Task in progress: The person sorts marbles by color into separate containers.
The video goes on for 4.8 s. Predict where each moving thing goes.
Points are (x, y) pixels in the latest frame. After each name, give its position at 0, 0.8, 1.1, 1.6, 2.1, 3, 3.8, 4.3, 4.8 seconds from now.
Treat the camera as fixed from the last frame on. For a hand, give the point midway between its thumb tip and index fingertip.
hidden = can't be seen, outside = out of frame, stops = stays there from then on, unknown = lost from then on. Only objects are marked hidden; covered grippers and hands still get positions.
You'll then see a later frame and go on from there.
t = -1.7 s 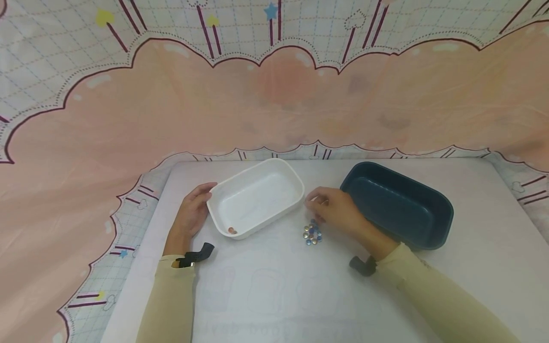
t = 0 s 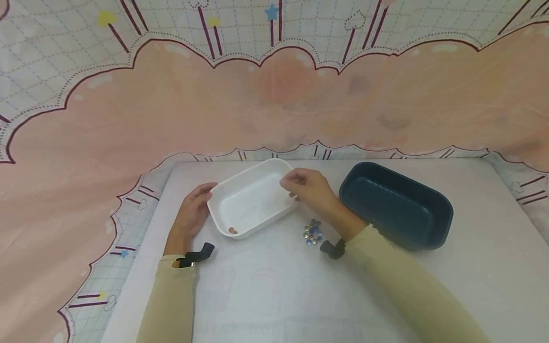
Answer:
yellowish glass marble: hidden (276, 180) (275, 180) (235, 205) stops
right hand: (276, 183) (272, 180) (272, 180) (272, 179) (277, 180) (289, 186) (299, 193) (303, 200) (307, 208)

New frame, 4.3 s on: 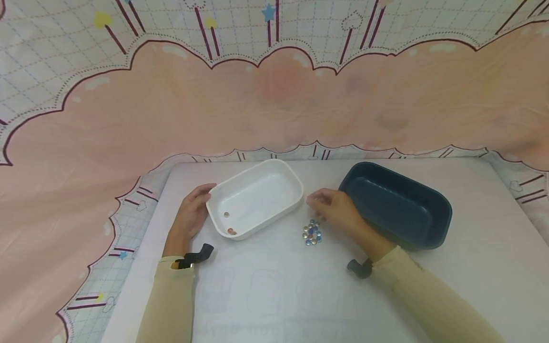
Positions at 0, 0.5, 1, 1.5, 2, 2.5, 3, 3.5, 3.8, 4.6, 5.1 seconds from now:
yellowish glass marble: hidden hidden hidden hidden hidden (319, 223) (319, 223) (318, 222) (317, 221) (309, 215) (305, 206)
right hand: (302, 200) (306, 208) (309, 214) (310, 219) (311, 222) (312, 222) (312, 223) (312, 222) (311, 222) (303, 216) (299, 208)

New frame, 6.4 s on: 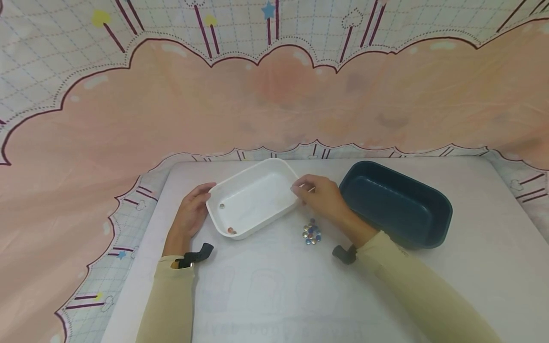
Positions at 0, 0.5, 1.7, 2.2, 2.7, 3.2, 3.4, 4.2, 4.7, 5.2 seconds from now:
right hand: (288, 189) (284, 184) (281, 181) (286, 183) (293, 188) (298, 194) (299, 196) (301, 209) (300, 217) (300, 222)

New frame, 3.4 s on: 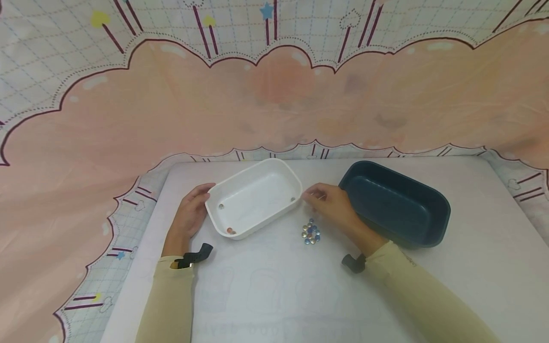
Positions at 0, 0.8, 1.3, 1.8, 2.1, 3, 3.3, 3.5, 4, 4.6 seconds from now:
right hand: (298, 196) (300, 209) (299, 217) (299, 222) stops

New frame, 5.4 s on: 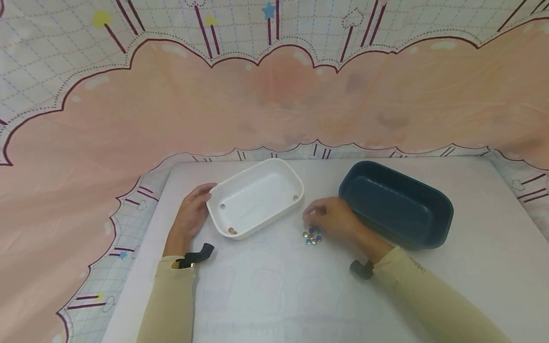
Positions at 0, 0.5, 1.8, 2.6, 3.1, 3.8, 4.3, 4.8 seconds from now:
yellowish glass marble: (305, 218) (302, 211) (283, 188) (251, 198) stops
right hand: (299, 217) (296, 212) (279, 189) (276, 183) (282, 186) (292, 198) (299, 207) (301, 216)

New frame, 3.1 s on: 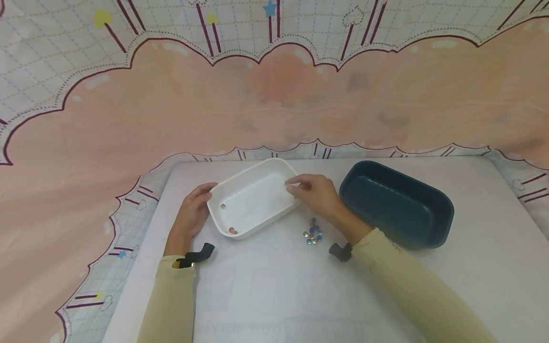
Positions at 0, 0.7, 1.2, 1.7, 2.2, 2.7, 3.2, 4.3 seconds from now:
right hand: (282, 186) (293, 198) (299, 206) (301, 216) (304, 221) stops

